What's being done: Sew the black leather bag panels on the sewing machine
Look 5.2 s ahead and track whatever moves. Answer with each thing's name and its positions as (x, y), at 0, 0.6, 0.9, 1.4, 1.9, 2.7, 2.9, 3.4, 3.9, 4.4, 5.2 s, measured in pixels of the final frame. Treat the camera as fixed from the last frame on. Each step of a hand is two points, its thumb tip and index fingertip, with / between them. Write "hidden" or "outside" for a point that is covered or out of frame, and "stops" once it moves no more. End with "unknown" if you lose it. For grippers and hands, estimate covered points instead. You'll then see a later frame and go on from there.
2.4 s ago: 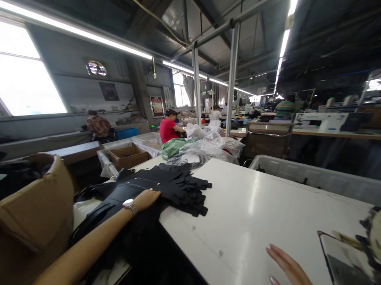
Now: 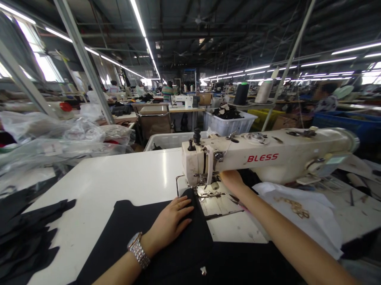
black leather bag panel: (164, 253) (164, 266) stops
small black leather tab: hidden (200, 219) (193, 226) (192, 222) (192, 222) (190, 216) (190, 217) (192, 217) (193, 217) (191, 215) (193, 219)
small gold metal ring: hidden hidden hidden (270, 205) (267, 205) (194, 214) (193, 215) (195, 214) (197, 215) (191, 213) (195, 218)
left hand: (190, 220)/(196, 208) (194, 219)/(198, 217) (195, 220)/(194, 225) (196, 221)/(196, 221) (197, 220)/(195, 221) (188, 218)/(186, 220) (187, 220)/(186, 224) (192, 216)/(190, 220) stops
right hand: (215, 173)/(217, 170) (199, 222)/(203, 225) (208, 223)/(210, 228) (272, 206)/(270, 204) (264, 204)/(264, 207) (194, 214)/(195, 213) (193, 216)/(196, 216) (194, 219)/(195, 208) (193, 221)/(198, 215) (193, 215)/(192, 213) (194, 223)/(199, 222)

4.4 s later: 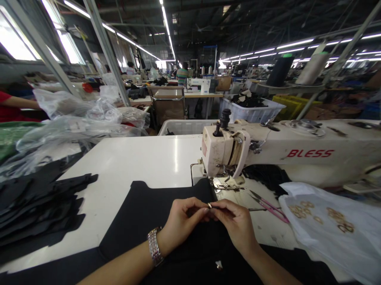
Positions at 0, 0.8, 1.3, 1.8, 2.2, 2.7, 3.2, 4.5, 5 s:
black leather bag panel: (179, 254) (179, 254) (179, 254) (179, 254) (179, 254) (179, 254) (179, 254) (179, 238) (180, 224)
small black leather tab: (210, 208) (212, 213) (210, 216) (211, 231) (209, 210) (209, 209) (209, 209) (208, 183) hidden
small gold metal ring: (210, 206) (214, 212) (213, 214) (212, 227) (205, 210) (205, 208) (206, 208) hidden hidden
left hand: (210, 209)/(211, 211) (209, 215)/(210, 213) (210, 215)/(213, 217) (209, 231)/(212, 224) (209, 212)/(204, 209) (210, 210)/(199, 207) (209, 213)/(202, 203) (210, 192)/(208, 195) (210, 184)/(205, 190)
right hand: (212, 208)/(210, 206) (212, 217)/(218, 217) (211, 219)/(217, 220) (211, 232)/(219, 230) (210, 213)/(211, 216) (210, 212)/(211, 213) (211, 210)/(211, 210) (219, 243)/(217, 224) unknown

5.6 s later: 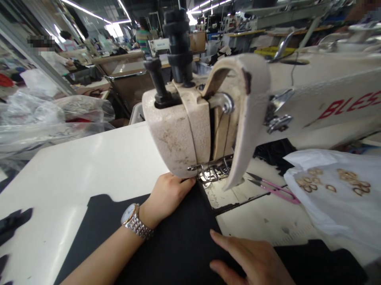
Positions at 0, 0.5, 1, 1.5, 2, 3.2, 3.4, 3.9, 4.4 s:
black leather bag panel: (164, 257) (168, 258) (170, 261) (172, 262) (174, 262) (173, 282) stops
small black leather tab: hidden hidden (196, 183) (194, 182) (193, 184) (229, 230) (237, 240) stops
small gold metal ring: hidden hidden hidden hidden (190, 184) (221, 230) (230, 238) (230, 236) (232, 236)
left hand: (193, 182)/(192, 183) (193, 184)/(194, 182) (195, 187)/(195, 185) (195, 182)/(194, 183) (196, 183)/(192, 188) (221, 227)/(227, 229) (232, 242)/(235, 243) (231, 241)/(237, 240) (238, 244)/(240, 247)
right hand: (219, 259)/(209, 235) (221, 261)/(211, 234) (220, 261)/(210, 235) (223, 261)/(213, 237) (218, 258)/(212, 235) (238, 237)/(237, 225) (241, 244)/(248, 244) (244, 243)/(247, 248) (246, 243)/(251, 254)

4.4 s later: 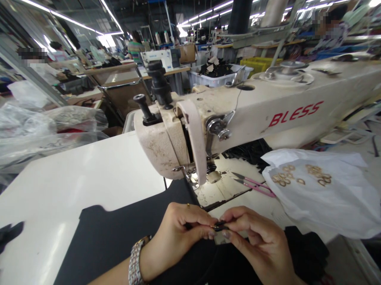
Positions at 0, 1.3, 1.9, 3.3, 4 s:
black leather bag panel: (165, 268) (165, 268) (165, 268) (165, 256) (165, 254)
small black leather tab: (219, 226) (221, 228) (217, 235) (184, 181) (187, 184)
small gold metal ring: (214, 226) (214, 228) (213, 235) hidden hidden
left hand: (218, 231)/(221, 233) (215, 233)/(219, 230) (214, 243)/(216, 237) (184, 188)/(184, 189) (186, 187)/(187, 188)
right hand: (226, 230)/(229, 238) (222, 231)/(224, 232) (224, 232)/(222, 241) (207, 247)/(206, 232) (215, 248)/(207, 237)

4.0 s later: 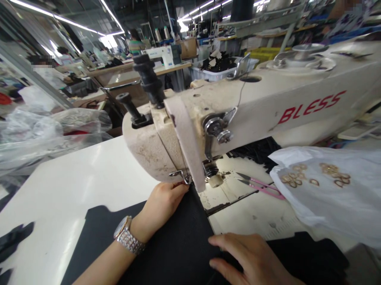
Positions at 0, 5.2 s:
black leather bag panel: (167, 260) outside
left hand: (187, 188)/(190, 189) outside

